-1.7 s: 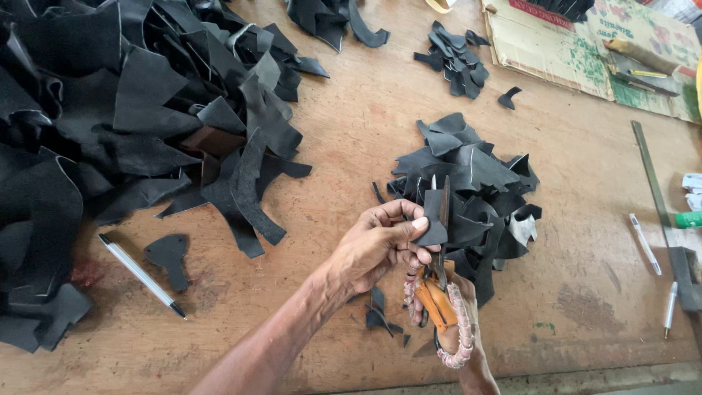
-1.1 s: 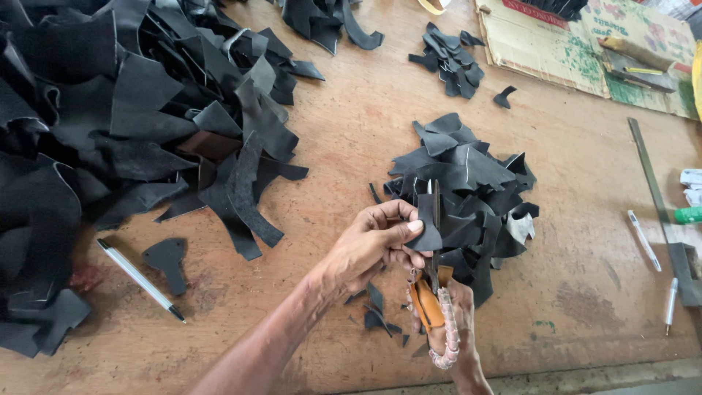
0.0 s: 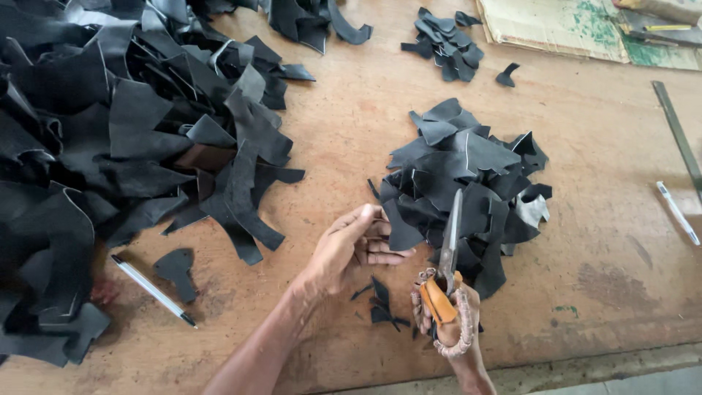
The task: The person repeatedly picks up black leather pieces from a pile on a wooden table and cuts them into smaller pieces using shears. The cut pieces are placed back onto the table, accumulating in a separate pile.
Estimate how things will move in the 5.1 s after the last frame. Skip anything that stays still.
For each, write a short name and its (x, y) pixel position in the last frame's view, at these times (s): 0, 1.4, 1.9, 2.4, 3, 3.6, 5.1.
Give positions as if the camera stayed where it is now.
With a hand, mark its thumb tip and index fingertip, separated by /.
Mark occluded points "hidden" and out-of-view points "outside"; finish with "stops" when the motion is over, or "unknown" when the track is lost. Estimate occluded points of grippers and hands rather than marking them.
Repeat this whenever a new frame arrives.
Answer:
orange-handled shears: (445, 280) (452, 295) (453, 290) (455, 292) (601, 332) (577, 359) (432, 297)
curved black leather offcut: hidden (416, 206) (372, 203) (379, 216) hidden hidden hidden
small black leather trimmings: (382, 305) (382, 305) (382, 305) (382, 305) (426, 332) hidden hidden
left hand: (367, 206)/(393, 219) (418, 221)/(421, 185) (370, 205)/(371, 197) (366, 224)/(374, 186) (446, 355)/(448, 286) (517, 392)/(531, 345) (365, 237)/(372, 217)
right hand: (444, 283)/(424, 281) (464, 302)/(430, 288) (454, 297)/(432, 290) (463, 299)/(435, 297) (587, 342)/(561, 359) (584, 371)/(551, 366) (420, 306)/(422, 298)

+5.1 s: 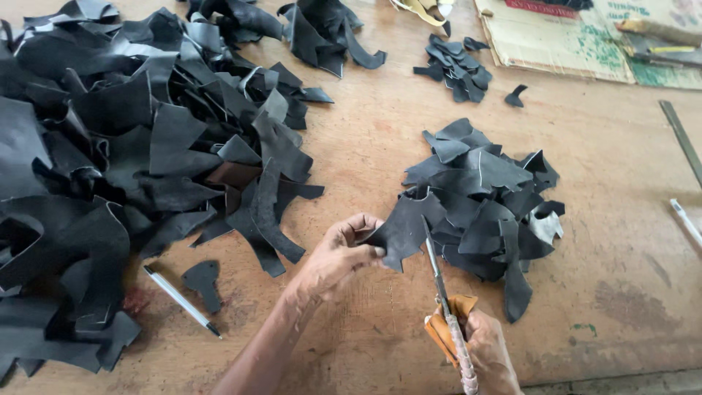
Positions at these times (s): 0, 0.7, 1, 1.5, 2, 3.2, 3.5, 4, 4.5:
orange-handled shears: (448, 313) (445, 308) (437, 297) (427, 280) (424, 272) (434, 281) (436, 284) (436, 282) (440, 277)
black leather piece: (404, 228) (392, 219) (390, 201) (389, 202) (386, 203) (393, 204) (394, 206) (396, 208) (400, 210)
left hand: (383, 251)/(389, 232) (389, 218)/(387, 213) (404, 210)/(402, 194) (396, 212)/(396, 197) (396, 211)/(395, 201) (397, 209)/(403, 204) (399, 212)/(403, 204) (403, 215)/(405, 200) (403, 220)/(409, 200)
right hand: (435, 321)/(438, 314) (437, 316)/(435, 308) (438, 302)/(428, 296) (413, 283)/(407, 277) (410, 279)/(408, 267) (426, 280)/(416, 281) (431, 284)/(421, 283) (426, 276)/(419, 275) (427, 272)/(421, 269)

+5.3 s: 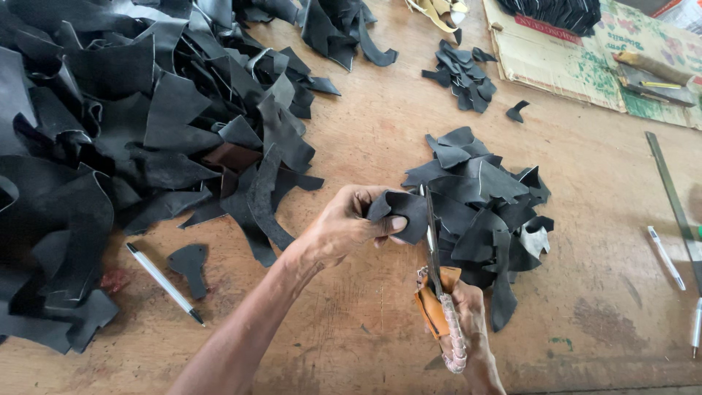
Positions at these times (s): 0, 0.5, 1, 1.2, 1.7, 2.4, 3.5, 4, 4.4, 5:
orange-handled shears: (438, 291) (437, 298) (428, 304) (451, 291) (478, 252) (431, 295) (428, 280) (433, 280) (435, 282) hidden
black leather piece: (403, 214) (401, 222) (398, 243) (397, 263) (411, 274) (401, 194) (407, 191) (407, 192) stops
left hand: (406, 225)/(415, 208) (404, 234)/(414, 219) (394, 251)/(392, 231) (387, 262)/(390, 237) (411, 281)/(406, 239) (393, 218)/(392, 170) (398, 216)/(397, 161) (400, 217)/(400, 163) stops
right hand: (431, 287)/(421, 287) (434, 293)/(422, 293) (418, 308)/(412, 306) (430, 303)/(438, 291) (493, 254)/(461, 244) (427, 287)/(420, 284) (419, 278)/(410, 276) (427, 273)/(416, 269) (426, 282)/(420, 278) unknown

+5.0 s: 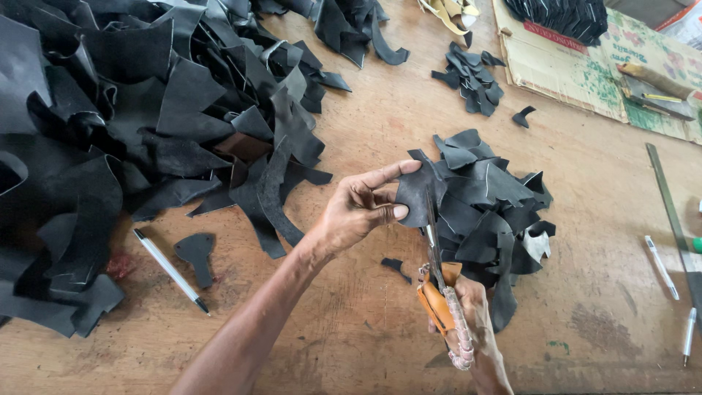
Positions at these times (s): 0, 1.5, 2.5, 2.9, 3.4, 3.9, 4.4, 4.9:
black leather piece: (418, 194) (419, 211) (415, 228) (416, 244) (411, 245) (413, 245) (415, 243) (419, 241)
left hand: (407, 215)/(415, 164) (412, 231)/(432, 180) (408, 238)/(431, 201) (412, 260)/(444, 220) (406, 256)/(436, 212) (410, 254)/(432, 204) (412, 258)/(426, 203) (412, 259)/(416, 203)

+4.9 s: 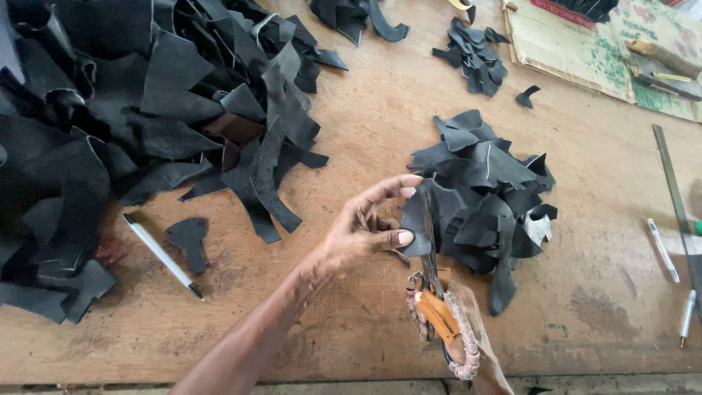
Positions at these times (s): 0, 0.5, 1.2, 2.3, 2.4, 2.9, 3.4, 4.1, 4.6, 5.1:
orange-handled shears: (433, 287) (436, 282) (439, 281) (435, 291) (431, 293) (432, 278) (427, 316) (429, 304) (444, 293) (445, 295)
black leather piece: (417, 225) (421, 219) (424, 217) (426, 227) (424, 233) (420, 228) (395, 192) (399, 193) (387, 212) (386, 208)
left hand: (409, 243)/(414, 185) (410, 222)/(413, 217) (410, 222)/(417, 217) (413, 230)/(421, 224) (417, 222)/(423, 222) (420, 225)/(425, 231) (391, 191)/(393, 191) (397, 191)/(382, 182) (403, 210)/(408, 200) (398, 198)/(401, 189)
right hand: (439, 286)/(416, 289) (445, 286)/(419, 286) (445, 280)/(421, 289) (432, 296)/(416, 300) (428, 296)/(414, 297) (425, 272)/(414, 269) (421, 319)/(405, 319) (428, 304)/(410, 309) (444, 284)/(415, 290) (444, 283)/(415, 287)

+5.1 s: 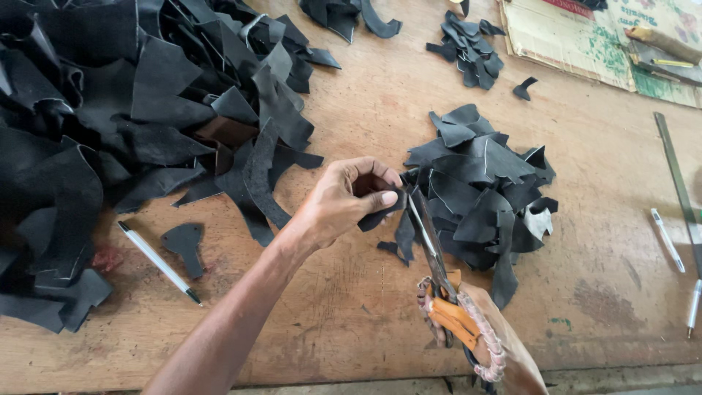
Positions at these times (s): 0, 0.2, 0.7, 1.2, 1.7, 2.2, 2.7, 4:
orange-handled shears: (445, 292) (443, 297) (444, 287) (438, 283) (434, 283) (428, 296) (438, 286) (420, 276)
black leather piece: (382, 207) (384, 203) (390, 215) (388, 221) (385, 221) (384, 234) (385, 229) (395, 183)
left hand: (394, 196)/(396, 187) (394, 192)/(394, 182) (407, 207)/(400, 188) (404, 212)/(394, 192) (398, 214)/(390, 195) (397, 226)/(388, 204) (384, 223)/(388, 192) (394, 199)/(372, 174)
right hand: (444, 280)/(415, 285) (442, 297)/(424, 299) (444, 293)/(429, 287) (437, 283)/(424, 284) (425, 283)/(415, 290) (419, 297)/(410, 306) (431, 292)/(423, 285) (405, 284)/(405, 275)

